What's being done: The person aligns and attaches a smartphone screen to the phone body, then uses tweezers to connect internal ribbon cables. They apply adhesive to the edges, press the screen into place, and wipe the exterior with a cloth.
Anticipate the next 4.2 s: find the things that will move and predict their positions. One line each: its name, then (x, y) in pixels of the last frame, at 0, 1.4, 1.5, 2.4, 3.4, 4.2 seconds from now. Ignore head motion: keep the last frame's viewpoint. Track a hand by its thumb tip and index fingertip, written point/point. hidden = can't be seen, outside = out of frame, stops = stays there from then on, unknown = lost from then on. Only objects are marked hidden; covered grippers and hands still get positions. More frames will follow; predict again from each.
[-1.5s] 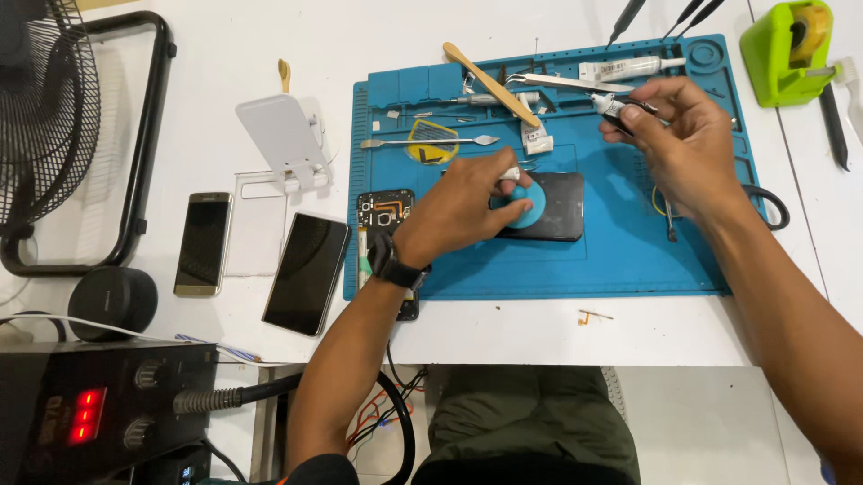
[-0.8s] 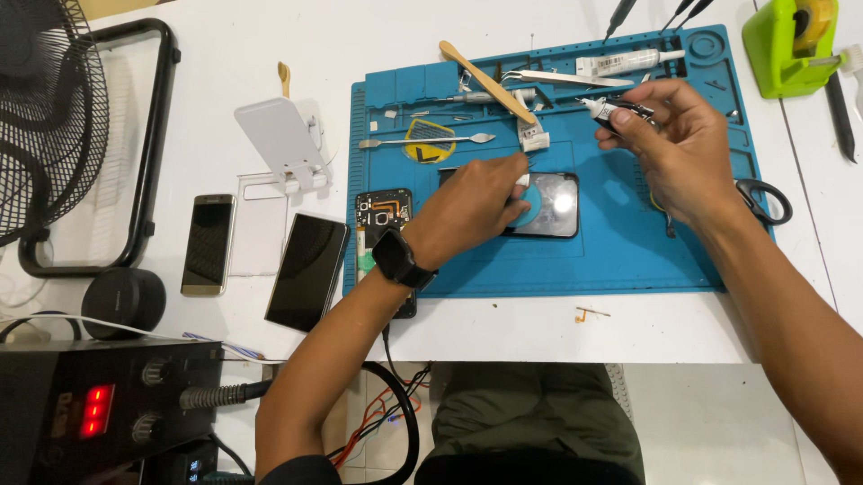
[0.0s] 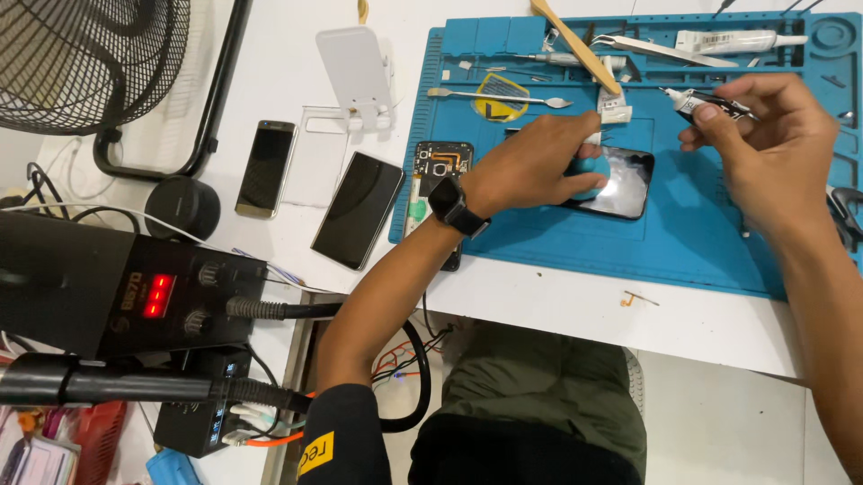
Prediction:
black and red smartphone: (600, 179) (562, 171) stops
small black and white glue tube: (707, 105) (699, 119) (695, 121) (694, 124) (693, 124) (709, 124)
small white glue cap: (593, 137) (630, 138) (630, 140) (633, 140) (632, 140) (641, 148)
left hand: (602, 184)/(583, 156) (656, 129)/(672, 138) (656, 136)/(668, 141) (660, 133)/(653, 163) (655, 131)/(656, 159) (660, 152)/(667, 150)
right hand: (696, 110)/(720, 96) (720, 105)/(696, 102) (717, 107)/(692, 104) (712, 115)/(686, 110) (712, 115)/(686, 111) (720, 112)/(704, 110)

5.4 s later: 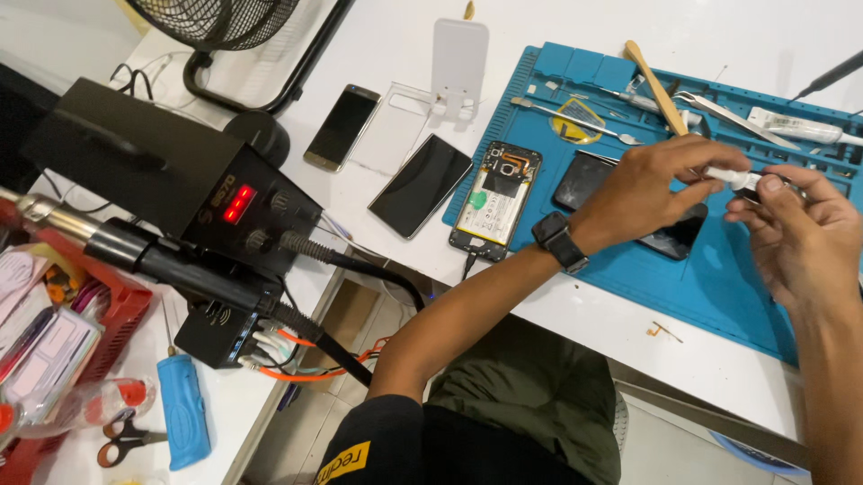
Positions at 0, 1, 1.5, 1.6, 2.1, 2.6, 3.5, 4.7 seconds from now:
small black and white glue tube: (769, 186) (788, 178) (759, 181) (756, 193) (775, 207) (772, 211) (766, 228) (780, 194)
small white glue cap: (724, 175) (767, 162) (739, 170) (736, 173) (748, 183) (754, 192) (737, 205) (748, 164)
left hand: (722, 188)/(747, 163) (740, 184)/(756, 159) (728, 190)/(742, 166) (733, 185)/(741, 165) (744, 196)/(760, 174) (742, 214)/(759, 195) (741, 220)/(755, 189) (753, 190)/(771, 168)
right hand: (760, 178)/(764, 173) (813, 234)/(791, 179) (774, 185)/(779, 165) (747, 201)/(764, 177) (762, 213)/(784, 197) (792, 206)/(756, 230) (802, 197)/(778, 247) (810, 176)/(790, 204)

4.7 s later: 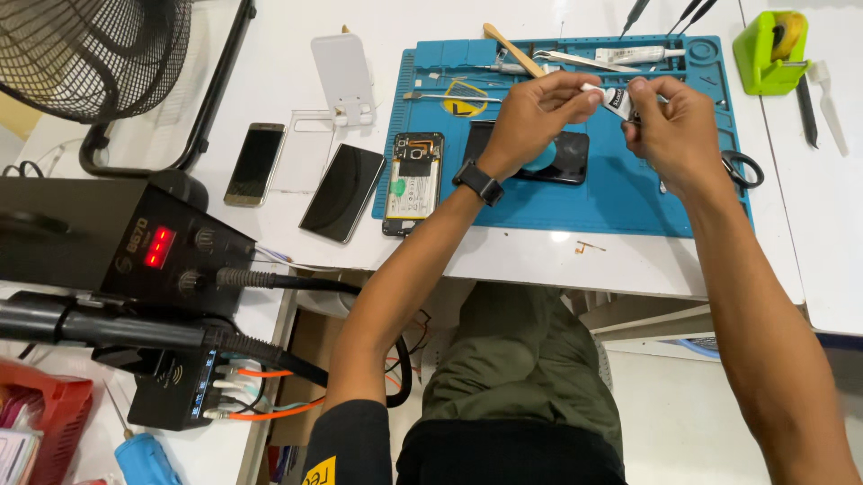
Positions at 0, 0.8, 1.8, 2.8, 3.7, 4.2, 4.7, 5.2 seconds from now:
black and red smartphone: (529, 152) (529, 152) (529, 155) (589, 108) (583, 119) (579, 102) (561, 86) (567, 85)
small black and white glue tube: (618, 101) (603, 94) (637, 98) stops
small white glue cap: (592, 89) (591, 76) (610, 92) stops
teal suction cup: (538, 155) (538, 155) (533, 154) (591, 102) (581, 121) (584, 111) (577, 98) (580, 93)
left hand: (594, 101)/(602, 82) (587, 77)/(605, 61) (492, 179)/(501, 127) (565, 126)/(557, 132) (561, 153)/(558, 149) (554, 137)/(549, 128) (551, 125)/(546, 112) (552, 127)/(549, 112)
right hand: (633, 81)/(630, 108) (613, 81)/(591, 124) (562, 190)/(567, 141) (612, 79)/(644, 100) (599, 86)/(597, 77) (612, 68)/(629, 45) (573, 97)/(585, 65) (582, 92)/(586, 72)

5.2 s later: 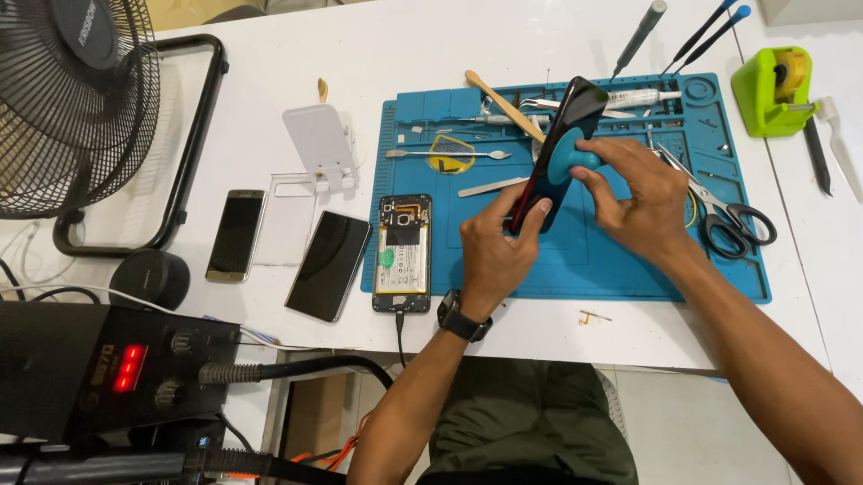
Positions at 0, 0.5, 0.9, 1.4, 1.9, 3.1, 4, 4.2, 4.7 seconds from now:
black and red smartphone: (558, 156) (543, 225) (540, 220) (540, 220) (540, 220) (554, 219) (582, 162) stops
teal suction cup: (573, 158) (563, 222) (555, 213) (556, 212) (554, 212) (595, 155) hidden hidden hidden
double-ended metal spudger: (449, 154) (449, 154) (460, 154) (489, 185) (479, 204) (457, 164) stops
left hand: (545, 203)/(541, 186) (529, 218)/(501, 184) (458, 151)/(466, 150) (463, 185)/(471, 198) (477, 200)/(480, 213) (531, 248)/(532, 178) (585, 168)/(575, 152) (591, 171)/(578, 153) (603, 198)/(586, 181)
right hand: (575, 164)/(578, 146) (555, 224)/(589, 222) (549, 225)/(576, 208) (559, 228)/(550, 198) (558, 228)/(550, 199) (588, 221)/(597, 164) (604, 163)/(607, 128) (585, 163)/(585, 142) (597, 157)/(598, 147)

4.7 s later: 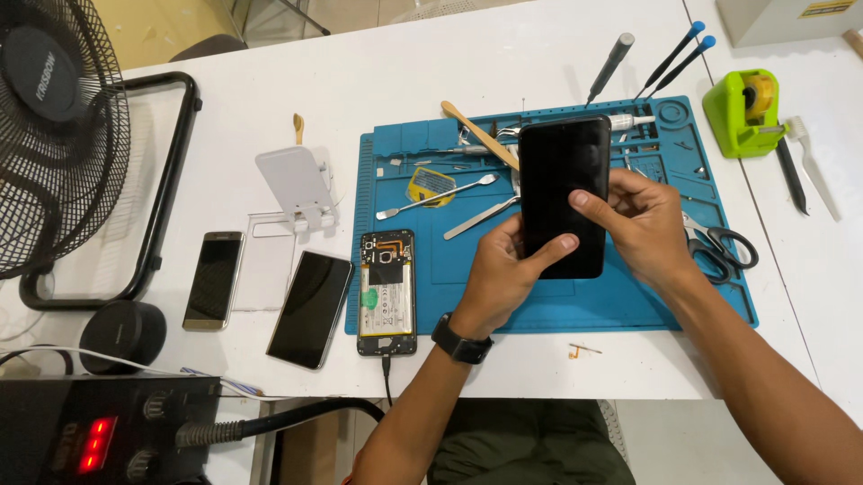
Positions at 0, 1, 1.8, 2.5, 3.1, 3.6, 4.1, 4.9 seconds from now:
black and red smartphone: (564, 198) (564, 204) (554, 187) (564, 194) (588, 187) (595, 189) (587, 185) (627, 176)
left hand: (583, 238)/(565, 218) (579, 246)/(570, 232) (579, 231)/(561, 221) (535, 213)/(541, 211) (553, 227)/(543, 202) (561, 231)/(548, 216) (547, 224)/(538, 214) (612, 190)/(603, 176)
right hand: (574, 192)/(575, 182) (617, 199)/(595, 200) (603, 205)/(579, 184) (591, 171)/(593, 182) (615, 175)/(641, 189) (615, 182)/(624, 165) (600, 184)/(669, 138) (617, 177)/(635, 156)

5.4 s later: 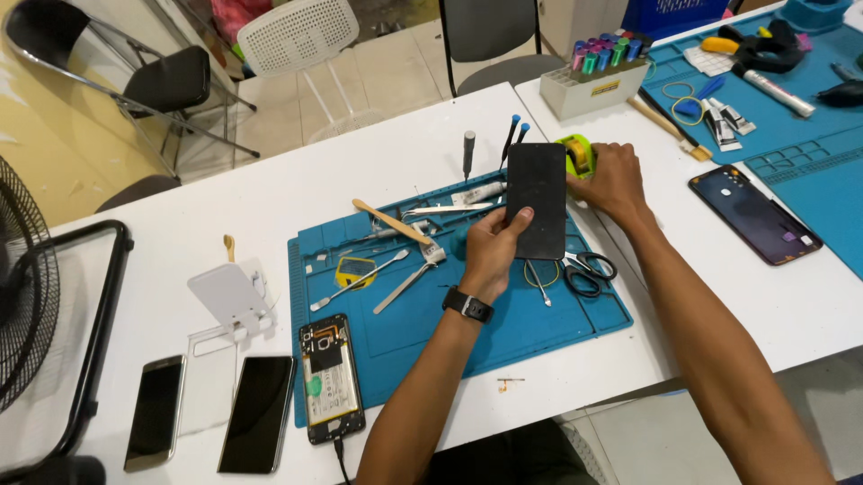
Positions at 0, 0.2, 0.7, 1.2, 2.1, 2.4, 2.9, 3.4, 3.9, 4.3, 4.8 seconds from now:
black and red smartphone: (535, 201) (491, 208) (390, 246) (415, 243) (438, 235) (433, 234) (444, 237) (444, 239) (442, 235) (450, 237) (454, 240)
lime green tape dispenser: (577, 156) (563, 174) (450, 295) (496, 295) (484, 285) stops
piece of clear tape: hidden hidden hidden hidden (506, 293) (509, 298) (522, 291) (488, 200) (477, 196) (483, 200) hidden
left hand: (535, 207)/(527, 205) (486, 217)/(480, 214) (379, 265)/(382, 253) (407, 260)/(412, 248) (430, 247)/(427, 241) (426, 246)/(425, 241) (426, 257)/(434, 238) (427, 264)/(428, 248) (427, 265)/(424, 243) (428, 264)/(430, 244) (400, 254)/(418, 233)
right hand: (559, 177)/(593, 153) (550, 192)/(583, 166) (444, 318)/(455, 268) (492, 315)/(525, 284) (502, 285)/(505, 289) (512, 304)/(515, 305) (527, 292)/(526, 295) (492, 209)/(488, 202) (475, 196)/(512, 208) (477, 201)/(488, 211) (481, 205)/(472, 205)

